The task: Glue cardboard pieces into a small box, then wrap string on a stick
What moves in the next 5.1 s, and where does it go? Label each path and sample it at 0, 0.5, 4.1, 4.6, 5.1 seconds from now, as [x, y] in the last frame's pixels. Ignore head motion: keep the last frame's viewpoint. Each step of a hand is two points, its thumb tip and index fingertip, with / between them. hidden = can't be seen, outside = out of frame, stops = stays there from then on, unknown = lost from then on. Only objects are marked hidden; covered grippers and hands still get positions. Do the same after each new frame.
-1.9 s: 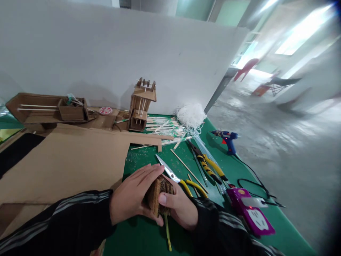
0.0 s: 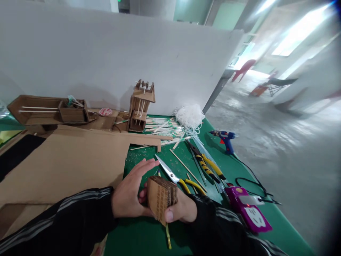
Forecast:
stack of small cardboard pieces: [161, 198] [163, 199] [160, 187] [155, 193] [142, 177]
left hand: [157, 212]/[156, 164] [162, 220]/[162, 174] unknown
right hand: [169, 220]/[147, 187] [171, 219]/[147, 191] [153, 213]/[152, 180] [148, 212]/[149, 175] [175, 178]/[176, 174]

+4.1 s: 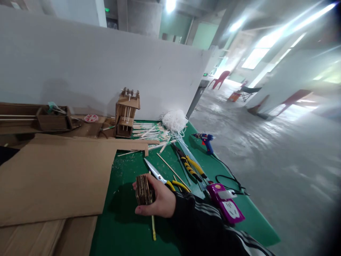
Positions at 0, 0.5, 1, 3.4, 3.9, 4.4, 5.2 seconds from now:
stack of small cardboard pieces: [144, 190] [139, 197] [127, 182] [128, 186] [128, 186] [123, 180] [132, 189]
red and yellow scissors: [165, 183] [165, 183] [162, 181] [160, 148] stops
long yellowish drill bit: [153, 226] [153, 226] [153, 226] [153, 226] [153, 226] [153, 226] [153, 142]
right hand: [136, 217]/[137, 184] [132, 217]/[134, 179] [161, 180]/[162, 176] unknown

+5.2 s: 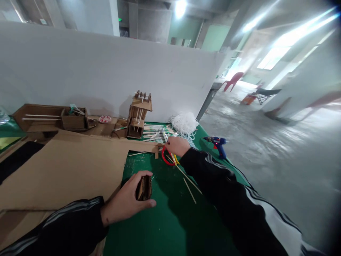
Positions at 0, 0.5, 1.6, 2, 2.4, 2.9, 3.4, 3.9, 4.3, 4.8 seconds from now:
stack of small cardboard pieces: [144, 188] [143, 187] [155, 188] hidden hidden hidden hidden hidden hidden hidden
taped cardboard square: hidden hidden [158, 184] [158, 184] [158, 184] [158, 182] [155, 212] stops
plain cardboard square: hidden hidden [166, 182] [165, 186] [174, 182] stops
pointed cardboard piece: hidden hidden hidden hidden [140, 171] [138, 164] [136, 159] stops
printed cardboard piece: hidden hidden [144, 193] [141, 186] [143, 177] [140, 174] [138, 171] stops
left hand: [153, 201]/[150, 175] [152, 201]/[148, 171] [148, 206]/[152, 184] [143, 197]/[147, 172] [148, 177]/[148, 156] [152, 185]/[162, 166] [158, 201]/[157, 188] [155, 178]/[153, 179] [154, 177]/[149, 178] [152, 178]/[151, 180]
right hand: [166, 143]/[170, 143] [143, 204]/[145, 167] [165, 197]/[162, 164] [165, 204]/[159, 171] [172, 197]/[167, 165] [173, 194]/[169, 167] stops

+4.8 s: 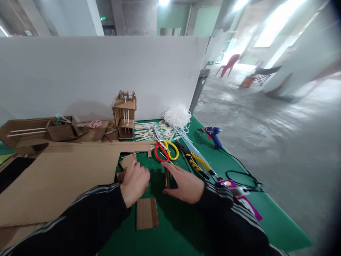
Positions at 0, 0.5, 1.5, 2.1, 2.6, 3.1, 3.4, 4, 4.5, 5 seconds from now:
plain cardboard square: [167, 178] [166, 180] [158, 186] [154, 185] hidden hidden hidden hidden hidden hidden
left hand: [143, 178]/[143, 180] [142, 178]/[143, 179] [144, 177]/[141, 176] [135, 168]/[140, 167] [140, 173]/[142, 173] [140, 174]/[142, 174] [140, 174]/[142, 174] [141, 174]/[142, 174] [141, 174]/[142, 174] [141, 173]/[144, 171]
right hand: [165, 192]/[162, 163] [164, 194]/[159, 164] [155, 197]/[149, 174] [154, 178]/[152, 175] [146, 178]/[153, 171] [146, 177]/[154, 171] [146, 177]/[155, 173] [149, 176]/[154, 173] stops

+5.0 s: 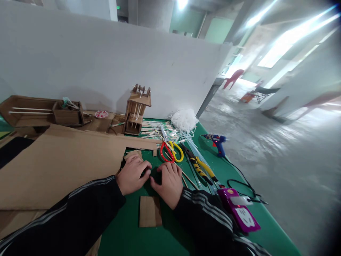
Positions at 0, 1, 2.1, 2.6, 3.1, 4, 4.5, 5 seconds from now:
blue hot glue gun: [217, 142] [217, 142] [220, 142] [238, 131] [246, 215] [251, 212] [245, 213] [231, 209]
taped cardboard square: [150, 211] [150, 211] [162, 200] [158, 193] [159, 192] [164, 200] stops
plain cardboard square: hidden hidden [174, 178] [174, 178] [174, 178] [175, 184] [156, 203] [157, 206]
left hand: [149, 171]/[151, 170] [151, 171]/[152, 169] [164, 210]/[172, 191] [158, 205]/[162, 183] [155, 208]/[154, 196] [173, 194]/[176, 177] [156, 220]/[167, 184] [155, 213]/[169, 189]
right hand: [154, 176]/[158, 173] [156, 178]/[159, 172] [220, 137]/[220, 139] [230, 130]/[226, 137] [219, 214]/[219, 228] [227, 210]/[226, 221] [223, 211]/[221, 222] [212, 208]/[210, 220]

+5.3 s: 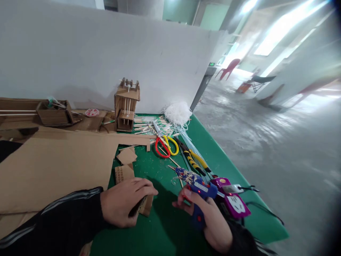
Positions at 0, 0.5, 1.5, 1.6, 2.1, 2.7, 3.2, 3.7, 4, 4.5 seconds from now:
blue hot glue gun: [199, 189] [178, 182] [190, 199] [190, 198] [178, 186] [172, 184] [167, 184] stops
taped cardboard square: [148, 205] [145, 203] hidden hidden [151, 197] [155, 202] [151, 198] [149, 198] stops
plain cardboard square: [139, 206] [141, 204] [142, 202] [142, 202] [134, 197] [143, 203] [147, 197] [145, 197] [142, 199] [140, 199]
left hand: [134, 214]/[157, 193] [137, 216]/[155, 191] [135, 214]/[152, 190] [137, 214]/[152, 188] [142, 216]/[137, 181] [151, 236]/[151, 184] [153, 218]/[149, 176] [147, 215]/[149, 177] [154, 219]/[149, 177] [155, 228]/[148, 178]
right hand: [184, 188]/[184, 194] [168, 182]/[168, 188] [177, 199]/[177, 208] [177, 197]/[176, 204] [159, 193]/[157, 181] [157, 189]/[153, 177] [153, 187]/[151, 178] [150, 189]/[153, 179] stops

